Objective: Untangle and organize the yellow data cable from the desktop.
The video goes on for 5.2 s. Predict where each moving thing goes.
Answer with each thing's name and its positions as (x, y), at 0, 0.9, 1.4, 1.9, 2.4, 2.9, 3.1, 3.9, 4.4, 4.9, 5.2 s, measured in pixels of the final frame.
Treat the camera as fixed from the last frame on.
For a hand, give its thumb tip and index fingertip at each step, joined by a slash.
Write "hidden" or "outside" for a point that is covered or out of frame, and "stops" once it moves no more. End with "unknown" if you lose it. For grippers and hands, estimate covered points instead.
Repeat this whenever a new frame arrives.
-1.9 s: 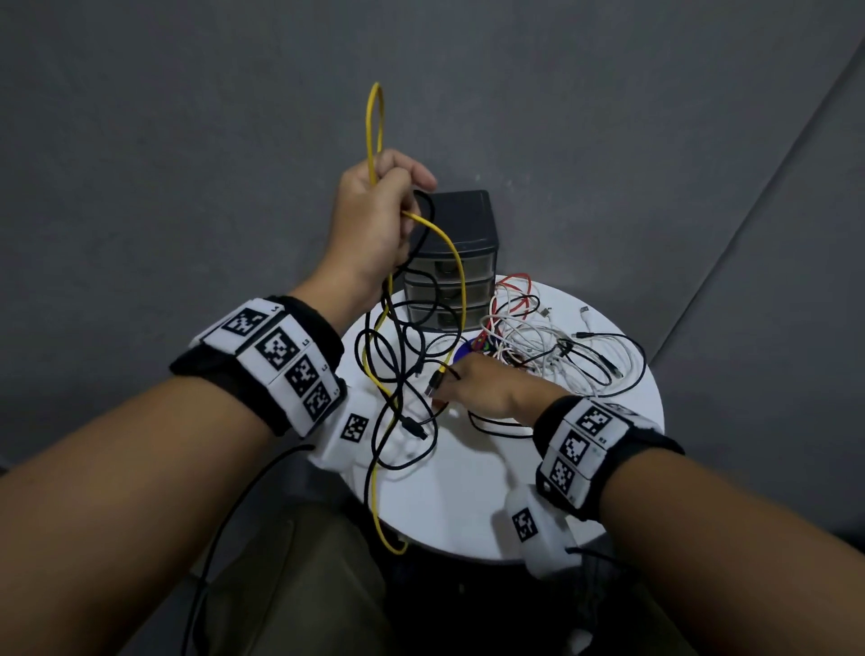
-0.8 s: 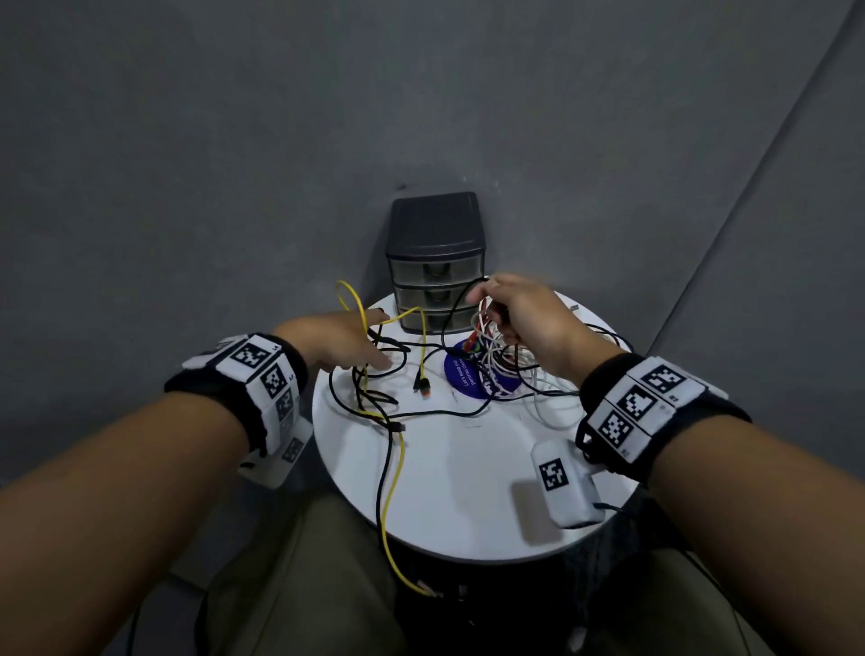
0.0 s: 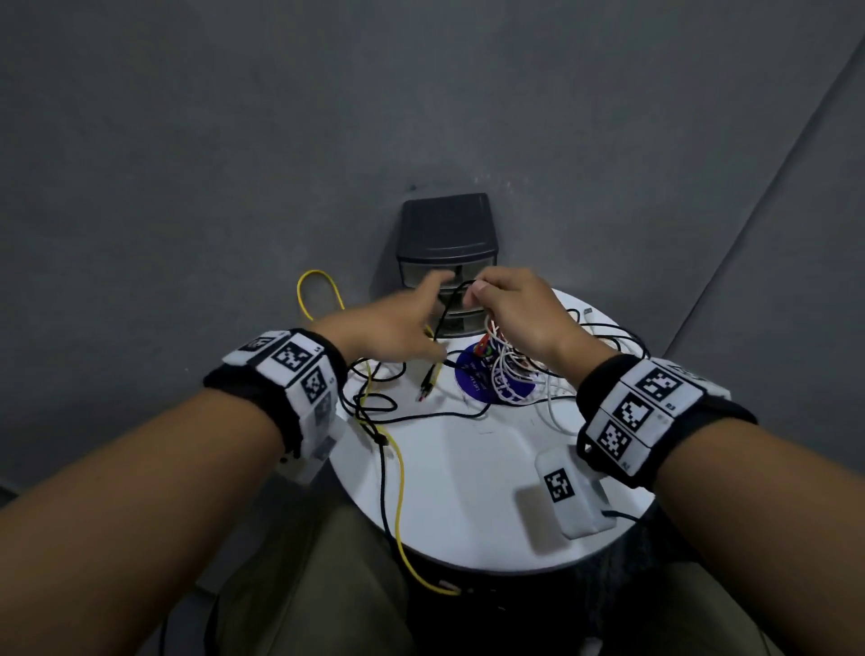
thick black cable: (368, 403) (368, 403) (368, 403) (368, 403) (379, 395) (403, 385) (407, 380) (543, 242) (457, 275) (508, 219) (555, 168)
thin black cable: (456, 295) (454, 295) (470, 288) (463, 284) (471, 285) (476, 278) (473, 267) (475, 308) (471, 323) (471, 302) (463, 306)
left hand: (445, 355)/(453, 289) (449, 315)/(450, 317) (452, 321)/(442, 320) (444, 326)/(437, 318) (449, 323)/(433, 315) (474, 312)/(457, 306) (472, 298)/(455, 298) (460, 292)/(446, 306) (475, 276)/(460, 294) (457, 272)/(456, 300) (440, 280)/(431, 302)
right hand: (478, 283)/(468, 306) (458, 320)/(463, 321) (487, 330)/(492, 332) (479, 323)/(496, 343) (533, 288)/(528, 303) (471, 323)/(468, 325) (465, 314)/(482, 343) (632, 242)/(613, 249) (488, 255)/(492, 225) (579, 192)/(563, 223) (668, 205)/(649, 200)

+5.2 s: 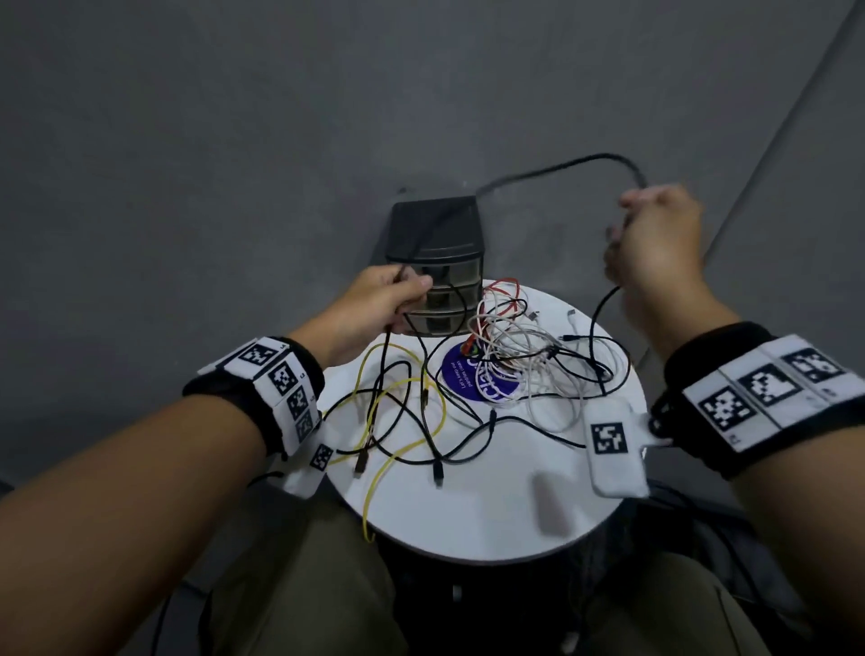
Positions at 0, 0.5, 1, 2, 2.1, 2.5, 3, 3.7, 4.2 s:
thick black cable: (534, 173) (460, 203) (565, 198) (409, 442) (411, 434) (450, 452) stops
thin black cable: (449, 304) (438, 334) (445, 289) (487, 228) (483, 232) (482, 193) (515, 206) (581, 257) (553, 244)
left hand: (426, 278)/(417, 299) (446, 273)/(473, 292) (433, 263)/(440, 278) (435, 153)/(438, 172) (431, 162)/(434, 181) (418, 125)/(426, 141) (452, 143)/(457, 156) (534, 262)/(523, 269) (500, 178)/(499, 195)
right hand: (642, 211)/(624, 206) (436, 254)/(455, 285) (551, 199)/(537, 226) (446, 439)/(415, 415) (442, 424)/(409, 393) (503, 396)/(476, 376) (498, 424)/(477, 409) (539, 289)/(538, 292) (466, 315)/(466, 331)

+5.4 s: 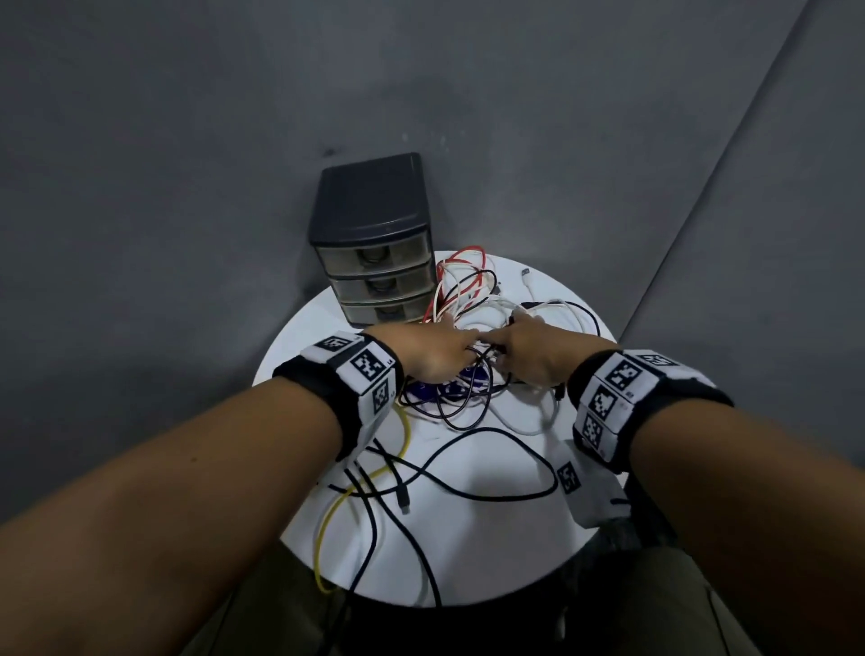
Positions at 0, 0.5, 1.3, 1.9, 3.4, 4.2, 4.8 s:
yellow data cable: (365, 480) (365, 480) (365, 480) (365, 480) (365, 480) (305, 432) (333, 444)
thick black cable: (426, 469) (426, 469) (389, 471) (423, 164) (416, 295) (462, 175) (432, 220)
thin black cable: (466, 392) (394, 532) stops
left hand: (471, 350)/(478, 335) (443, 364)/(464, 316) (339, 445)/(367, 417) (343, 197)/(366, 198) (403, 314)/(410, 324) (385, 262)/(385, 302) (422, 295)/(414, 324)
right hand: (499, 352)/(476, 328) (502, 364)/(483, 337) (442, 453)/(438, 444) (477, 201)/(466, 227) (402, 333)/(384, 266) (538, 216)/(518, 241) (409, 247)/(408, 273)

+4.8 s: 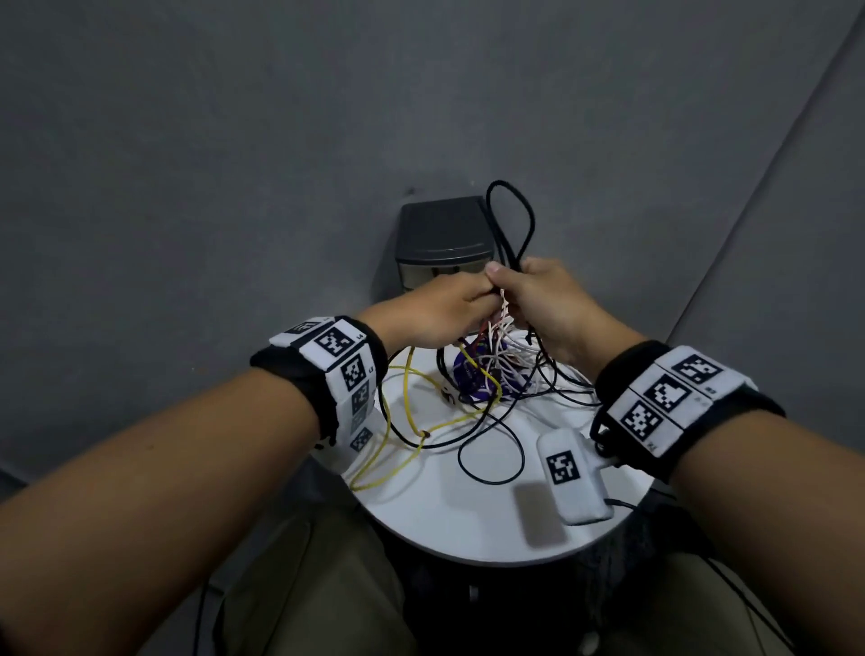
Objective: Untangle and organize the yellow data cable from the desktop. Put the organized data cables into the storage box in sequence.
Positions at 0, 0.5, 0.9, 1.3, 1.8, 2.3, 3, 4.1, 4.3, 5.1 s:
yellow data cable: (409, 417) (402, 384) (390, 384) (403, 375) (389, 380) (388, 366) (410, 289) (316, 406) (350, 410) (485, 517)
thick black cable: (510, 243) (639, 209) (667, 226) (507, 247) (510, 228) (534, 250) (569, 368) stops
left hand: (494, 300)/(488, 321) (455, 320)/(446, 332) (421, 324)/(419, 340) (463, 298)/(461, 325) (439, 334)/(434, 343) (405, 288)/(421, 301) (377, 219)/(411, 222) (317, 240)/(355, 205) (304, 254)/(342, 214) (376, 355)/(443, 328)
right hand: (489, 263)/(487, 282) (634, 198)/(600, 211) (668, 216)/(640, 221) (504, 265)/(492, 260) (514, 240)/(504, 246) (542, 268)/(532, 266) (470, 351)/(450, 295) (381, 439)/(372, 421) (365, 454)/(352, 462) (537, 485)/(485, 462)

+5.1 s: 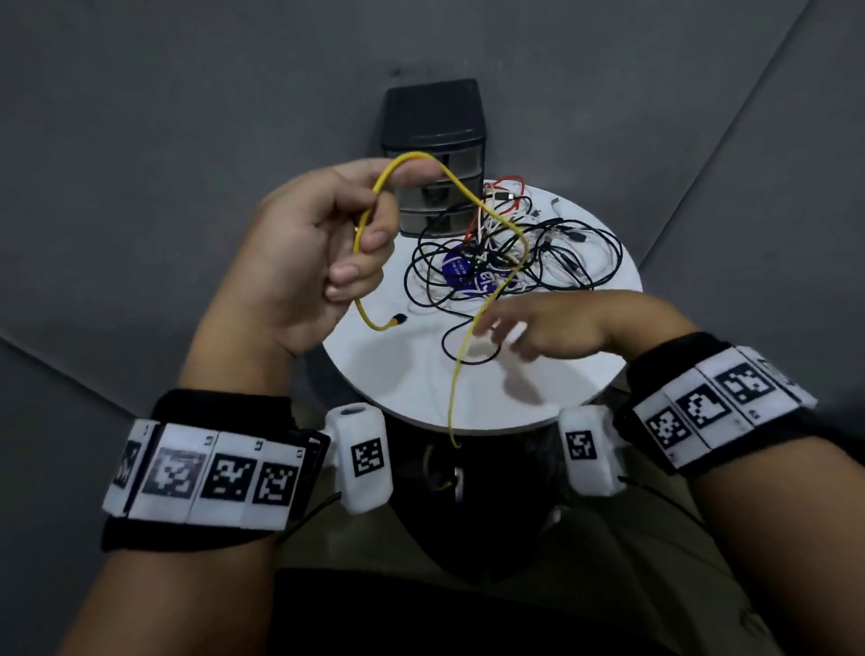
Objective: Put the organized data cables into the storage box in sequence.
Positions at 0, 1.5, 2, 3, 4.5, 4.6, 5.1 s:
yellow data cable: (473, 203) (398, 300) (456, 258) (459, 223) (409, 207) (416, 211) (457, 230)
left hand: (365, 209)/(433, 183) (377, 200)/(417, 203) (448, 249)/(473, 287) (437, 230)/(481, 255) (400, 157)/(428, 159) (412, 173)/(433, 172) (451, 184)/(481, 224)
right hand: (520, 357)/(472, 341) (413, 294)/(422, 331) (479, 238)/(503, 266) (498, 168)/(502, 199) (428, 274)/(463, 291) (434, 266)/(464, 282) (464, 180)/(458, 199)

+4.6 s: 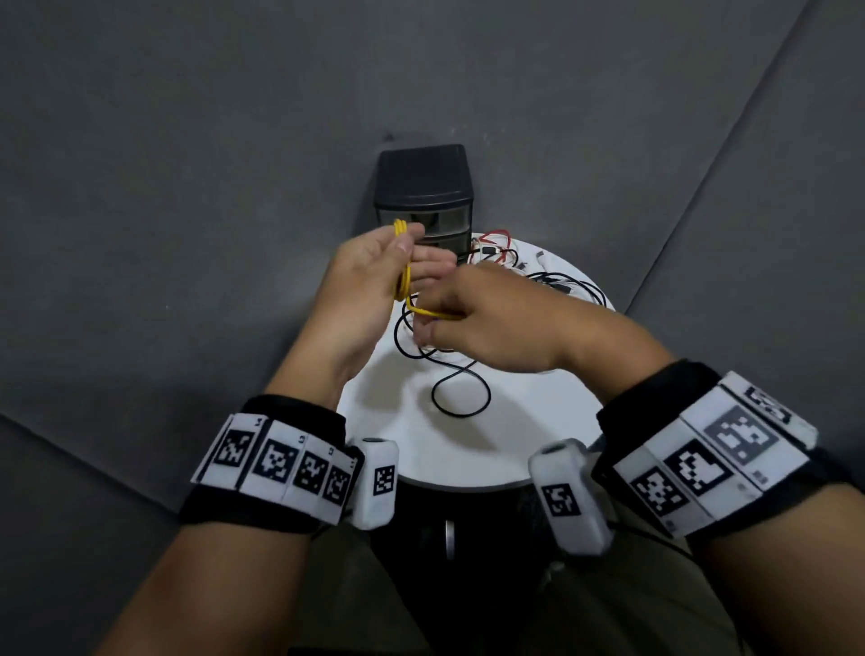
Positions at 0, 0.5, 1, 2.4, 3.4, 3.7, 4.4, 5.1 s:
yellow data cable: (406, 275) (446, 294) (439, 348) (455, 356) (465, 362) (466, 359) (439, 332) (445, 330)
left hand: (402, 239)/(422, 237) (439, 251)/(468, 288) (429, 296)/(441, 305) (438, 327)/(442, 325) (445, 336)/(452, 332) (446, 330)/(455, 324) (413, 288)/(425, 292) (443, 285)/(456, 311)
right hand: (423, 328)/(452, 344) (451, 248)/(446, 264) (443, 285)/(475, 331) (485, 344)/(477, 351) (498, 334)/(482, 347) (462, 356)/(470, 369) (461, 384)/(461, 401) (453, 327)/(482, 349)

